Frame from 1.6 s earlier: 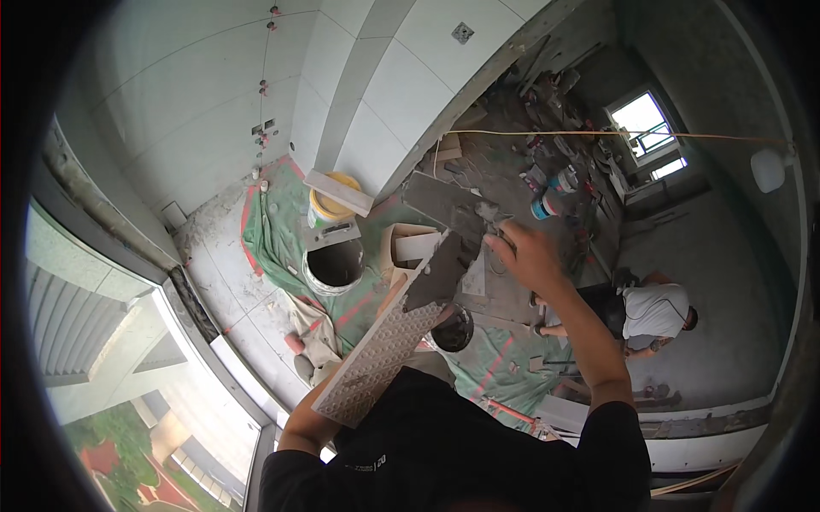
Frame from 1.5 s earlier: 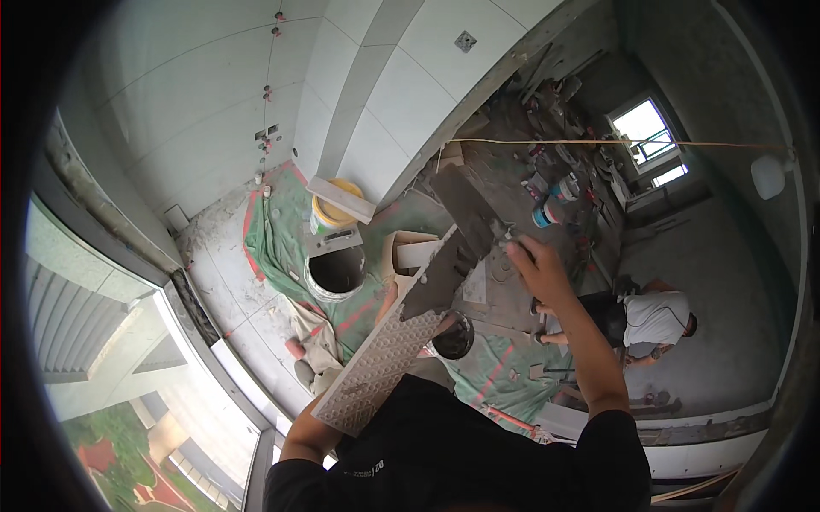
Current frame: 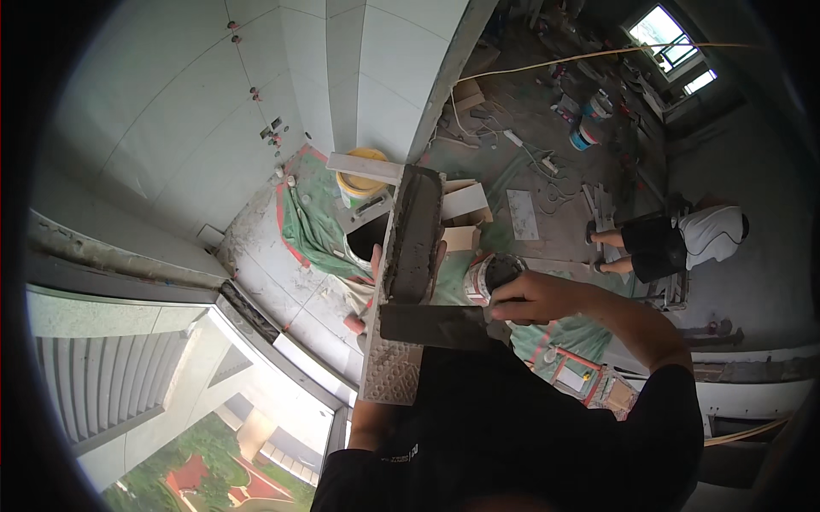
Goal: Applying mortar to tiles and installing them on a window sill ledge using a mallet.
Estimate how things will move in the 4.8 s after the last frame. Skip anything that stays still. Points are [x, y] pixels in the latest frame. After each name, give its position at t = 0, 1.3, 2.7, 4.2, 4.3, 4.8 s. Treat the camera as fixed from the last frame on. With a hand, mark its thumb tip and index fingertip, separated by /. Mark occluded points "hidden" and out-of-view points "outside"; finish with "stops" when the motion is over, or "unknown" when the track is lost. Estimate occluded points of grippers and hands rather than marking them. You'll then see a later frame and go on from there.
long narrow white tile: [405, 282] [404, 255] [416, 263] [417, 231] [409, 218] [419, 218]
flat steel trowel: [448, 325] [477, 129] [472, 279] [475, 301] [499, 290] [500, 183]
left hand: [374, 244]/[416, 221] [363, 217]/[406, 180] [401, 213]/[424, 197] [390, 193]/[417, 169] [371, 177]/[399, 150] [379, 190]/[415, 157]
right hand: [495, 314]/[510, 324] [513, 149]/[515, 171] [523, 293]/[538, 309] [517, 323]/[521, 319] [542, 310]/[546, 304] [554, 194]/[555, 199]

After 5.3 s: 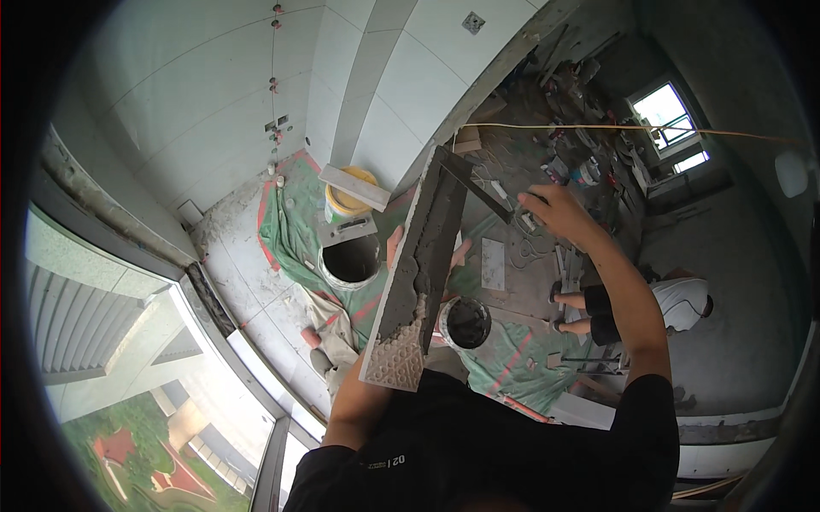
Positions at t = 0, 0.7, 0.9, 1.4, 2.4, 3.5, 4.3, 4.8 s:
long narrow white tile: [416, 269] [410, 277] [401, 276] [385, 271] [372, 263] [373, 262] [394, 274] [399, 280]
flat steel trowel: [484, 195] [470, 230] [450, 297] [437, 363] [443, 347] [438, 216] [489, 201] [425, 342]
left hand: [398, 226]/[434, 208] [396, 230]/[431, 217] [378, 235]/[410, 220] [353, 234]/[374, 223] [340, 229]/[355, 217] [341, 234]/[378, 215] [368, 241]/[412, 226] [385, 245]/[415, 234]
right hand: [521, 202]/[538, 219] [504, 244]/[514, 233] [493, 287]/[508, 299] [486, 359]/[485, 344] [487, 342]/[482, 337] [463, 248]/[474, 240] [505, 231]/[513, 239] [473, 344]/[478, 327]

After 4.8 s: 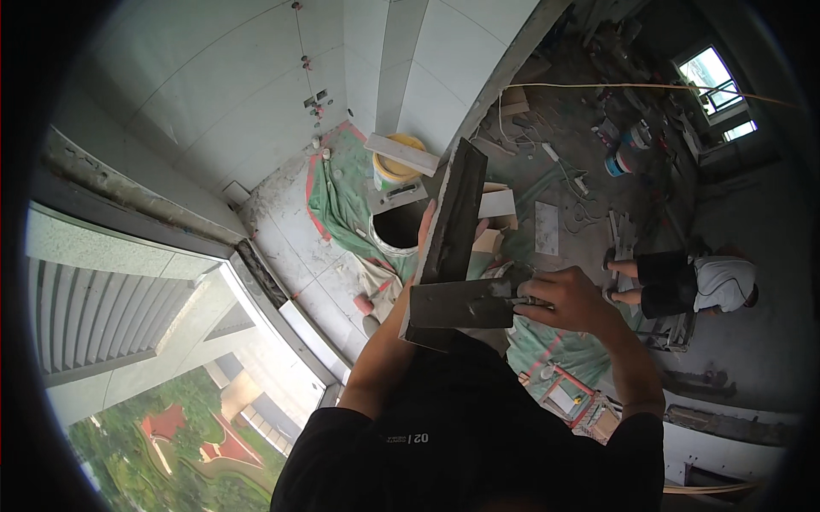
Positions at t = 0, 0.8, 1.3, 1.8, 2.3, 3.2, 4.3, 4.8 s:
long narrow white tile: [447, 241] [435, 240] [440, 237] [447, 233] [444, 233] [438, 232] [478, 240] [379, 230]
flat steel trowel: [471, 305] [468, 319] [484, 284] [513, 217] [504, 154] [481, 295] [535, 161] [648, 288]
left hand: [432, 206]/[462, 194] [415, 203]/[447, 188] [419, 203]/[448, 190] [426, 199]/[465, 189] unknown
right hand: [521, 307]/[527, 290] [515, 316]/[521, 307] [527, 284]/[536, 270] [553, 236]/[563, 230] [525, 183]/[536, 186] [514, 313]/[527, 311] [556, 179]/[566, 183] [665, 266]/[651, 272]

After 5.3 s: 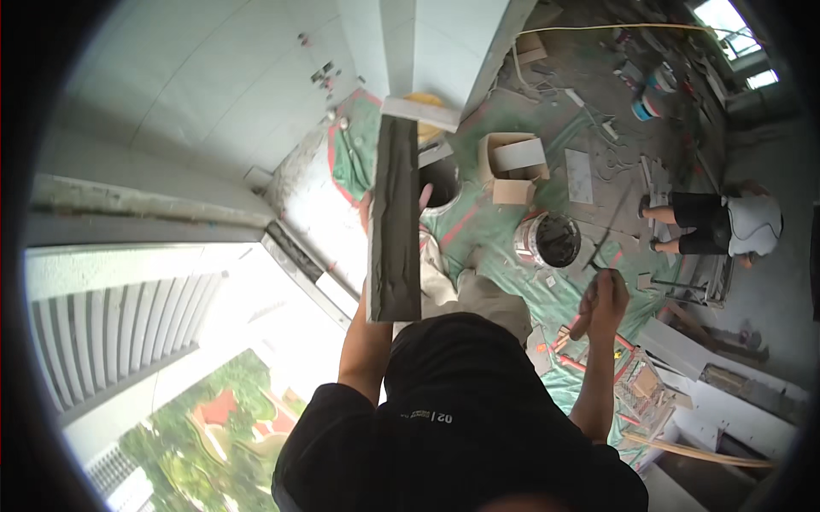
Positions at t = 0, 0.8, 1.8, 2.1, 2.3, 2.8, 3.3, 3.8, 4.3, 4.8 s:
long narrow white tile: [395, 218] [361, 236] [375, 224] [375, 232] [382, 236] [398, 232] [422, 240] [353, 328] [310, 343] [284, 321]
flat steel trowel: [602, 250] [474, 302] [437, 311] [431, 321] [487, 255] [568, 251] [533, 235] [534, 236] [465, 239] hidden
red rubber mallet: [386, 279] [386, 279] [386, 279] [386, 279] [386, 279] [386, 279] [386, 279] [386, 279] [386, 279] [396, 265]
left hand: [370, 200]/[390, 177] [323, 221]/[339, 187] [335, 210]/[346, 188] [337, 219]/[345, 200] [349, 223]/[357, 205] [373, 212]/[393, 197] [390, 241]/[410, 200] [317, 333]/[336, 295] [284, 339]/[301, 322] [265, 314]/[283, 303]
right hand: [604, 270]/[596, 282] [505, 310]/[518, 306] [475, 314]/[485, 305] [472, 326]/[479, 318] [515, 273]/[519, 287] [579, 263]/[580, 276] [525, 224]/[527, 232] [524, 224]/[529, 234] [457, 310]/[475, 305] [392, 260]/[404, 261]

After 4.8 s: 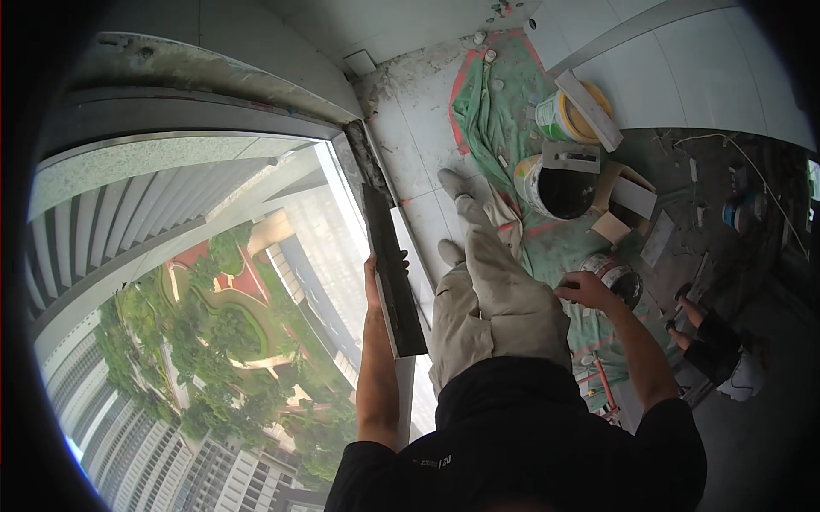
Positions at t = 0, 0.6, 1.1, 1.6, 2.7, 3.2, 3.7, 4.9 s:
long narrow white tile: [391, 273] [377, 188] [357, 193] [373, 197] [371, 174] [369, 167] [365, 166] [372, 171]
red rubber mallet: [497, 232] [513, 222] [510, 217] [506, 212] [456, 138] stops
left hand: [369, 252]/[397, 246] [362, 185]/[378, 183] [336, 187]/[356, 171] [353, 189]/[373, 175] [382, 172]/[365, 173] [379, 168]/[361, 164] stops
right hand: [557, 290]/[562, 293] [511, 220]/[513, 224] [489, 246]/[485, 240] [506, 224]/[511, 223] [458, 150]/[460, 143] stops

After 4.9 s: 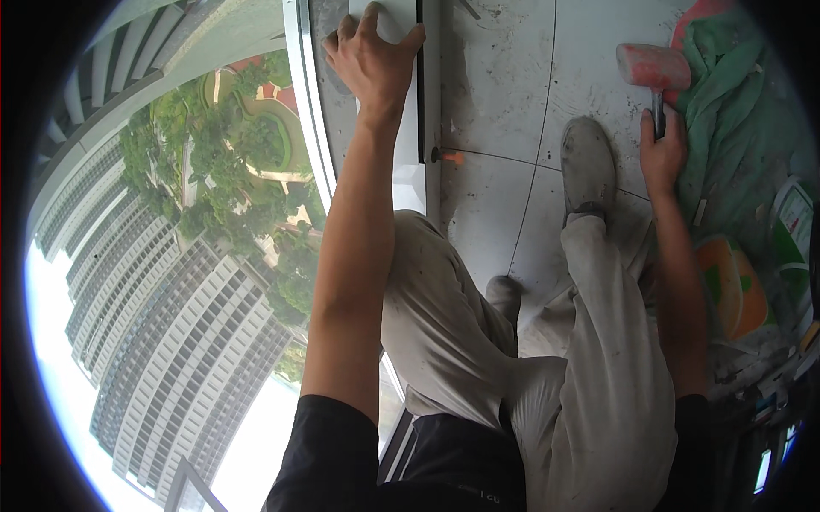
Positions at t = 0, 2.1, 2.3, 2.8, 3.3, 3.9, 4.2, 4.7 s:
long narrow white tile: [395, 45] [391, 32] [385, 28] [386, 39] [414, 81] [378, 62] [385, 29] [387, 25]
red rubber mallet: [655, 79] [657, 82] [657, 80] [658, 71] [536, 32] outside outside outside
left hand: [416, 27]/[375, 3] [421, 30]/outside [420, 30]/outside [423, 41]/[399, 6] [424, 60]/[393, 22] [422, 73]/[386, 38] [426, 73]/[390, 35] unknown
right hand: [646, 110]/[659, 103] [649, 127]/[663, 111] [650, 126]/[662, 109] [658, 124]/[669, 98] [579, 123]/[582, 78] [449, 21]/outside [433, 30]/outside [469, 40]/outside

